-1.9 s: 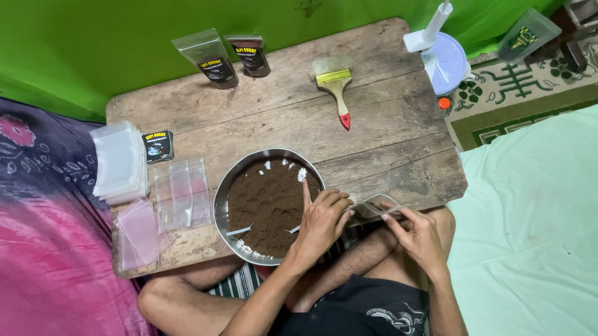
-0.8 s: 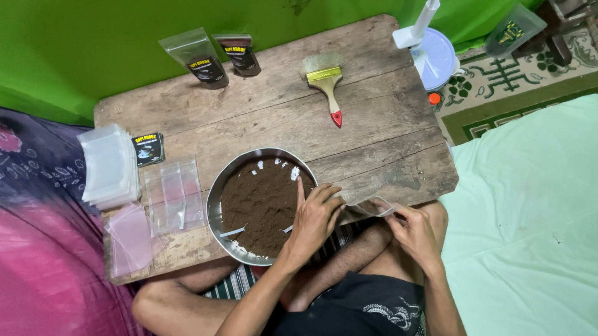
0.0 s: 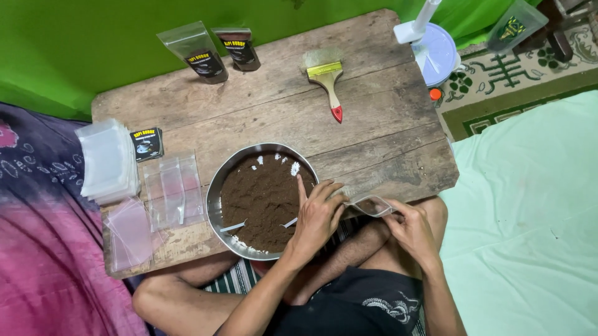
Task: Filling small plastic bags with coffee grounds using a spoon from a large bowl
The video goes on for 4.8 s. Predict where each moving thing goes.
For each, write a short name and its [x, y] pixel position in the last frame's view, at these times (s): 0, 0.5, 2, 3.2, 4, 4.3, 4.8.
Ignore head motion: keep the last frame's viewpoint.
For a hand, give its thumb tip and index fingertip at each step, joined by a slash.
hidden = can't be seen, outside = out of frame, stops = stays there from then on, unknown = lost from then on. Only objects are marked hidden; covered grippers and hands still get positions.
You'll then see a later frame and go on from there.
clear plastic zip bag: [365, 207] [363, 201] [372, 201] [243, 237] [223, 229] [229, 261] [221, 246]
left hand: [345, 206]/[346, 202] [344, 203]/[343, 200] [351, 206]/[348, 199] [223, 265]/[229, 261] [204, 257]/[210, 251] [195, 267]/[200, 264] [194, 277]/[186, 266]
right hand: [381, 213]/[374, 204] [376, 212]/[372, 200] [382, 213]/[377, 207] [263, 245]/[259, 239] [249, 241]/[247, 240] [249, 259]/[250, 252] [245, 257]/[244, 250]

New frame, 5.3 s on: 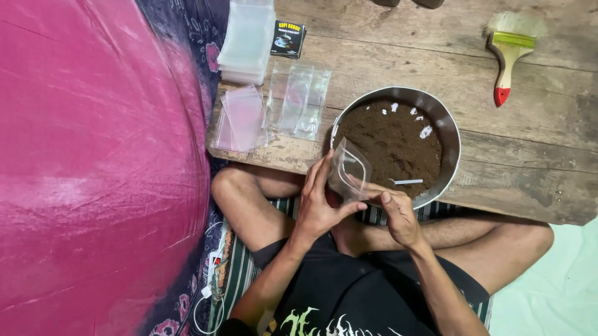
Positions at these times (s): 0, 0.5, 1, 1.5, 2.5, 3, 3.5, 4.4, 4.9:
clear plastic zip bag: [348, 173] [344, 189] [346, 190] [350, 175] [375, 179] [375, 173] [388, 171] [372, 165] [412, 173]
small white plastic spoon: [406, 182] [406, 183] [400, 187] [409, 173] [413, 169] [425, 171] stops
left hand: [367, 207]/[331, 151] [355, 199]/[330, 169] [367, 207]/[344, 165] [379, 189]/[353, 141] [381, 183]/[364, 143] [381, 193]/[364, 145] [389, 194]/[371, 147] [370, 186]/[355, 143] [400, 195]/[400, 146]
right hand: [380, 190]/[350, 193] [413, 182]/[425, 168] [402, 192]/[406, 180] [421, 168]/[423, 161] [432, 161]/[436, 158] [447, 164]/[451, 162] [455, 165]/[462, 164] [453, 167]/[455, 169] [455, 175]/[460, 175]

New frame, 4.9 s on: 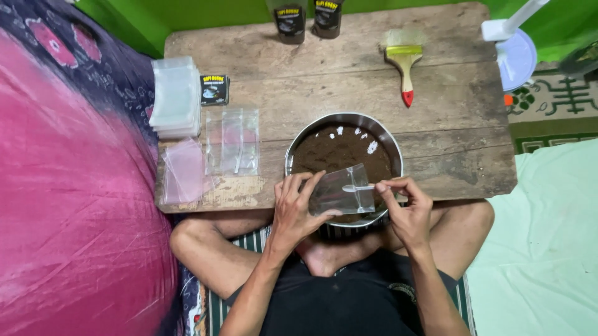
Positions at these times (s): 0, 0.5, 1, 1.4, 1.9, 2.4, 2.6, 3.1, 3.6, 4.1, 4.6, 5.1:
clear plastic zip bag: [342, 192] [304, 195] [326, 198] [348, 197] [316, 193] [318, 194] [327, 194] [340, 195] [307, 189] [322, 198] [335, 198] [317, 190]
small white plastic spoon: [361, 188] [364, 190] [385, 182] [363, 195] [375, 186] [380, 184] [387, 181] [361, 194] [365, 191] [382, 183] [373, 191] [371, 186]
left hand: [340, 215]/[325, 172] [310, 214]/[284, 182] [327, 217]/[310, 178] [344, 221]/[334, 178] [321, 215]/[298, 178] [321, 217]/[301, 178] [327, 221]/[311, 177] [336, 220]/[325, 177] [313, 213]/[289, 176] [324, 222]/[305, 180] [334, 224]/[319, 181] [323, 216]/[299, 178]
right hand: [377, 185]/[381, 184] [368, 186]/[373, 189] [401, 178]/[403, 180] [371, 192]/[375, 190] [385, 183]/[389, 185] [393, 180]/[396, 182] [404, 176]/[407, 179] [376, 192]/[379, 190] [373, 185]/[377, 189] [397, 179]/[399, 180] [392, 189]/[395, 188] [377, 183]/[383, 182]

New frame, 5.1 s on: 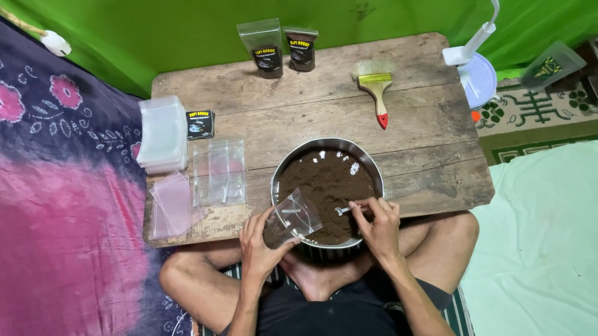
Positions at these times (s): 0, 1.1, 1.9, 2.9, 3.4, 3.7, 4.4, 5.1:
clear plastic zip bag: [293, 217] [303, 217] [300, 219] [286, 222] [317, 225] [301, 220] [303, 223] [307, 224]
small white plastic spoon: [346, 210] [358, 204] [356, 202] [339, 214] [339, 220] [351, 209] [357, 206] [348, 210]
left hand: [301, 244]/[274, 207] [309, 242]/[284, 204] [302, 245]/[282, 204] [295, 246]/[267, 210] [317, 250]/[300, 208] [306, 244]/[283, 206] [306, 250]/[286, 208] [310, 248]/[290, 207]
right hand: [351, 207]/[356, 205] [374, 199]/[375, 201] [372, 195]/[373, 198] [349, 207]/[353, 211] [350, 215]/[352, 214] [371, 204]/[370, 205] [370, 199]/[371, 202] [366, 205]/[365, 205]

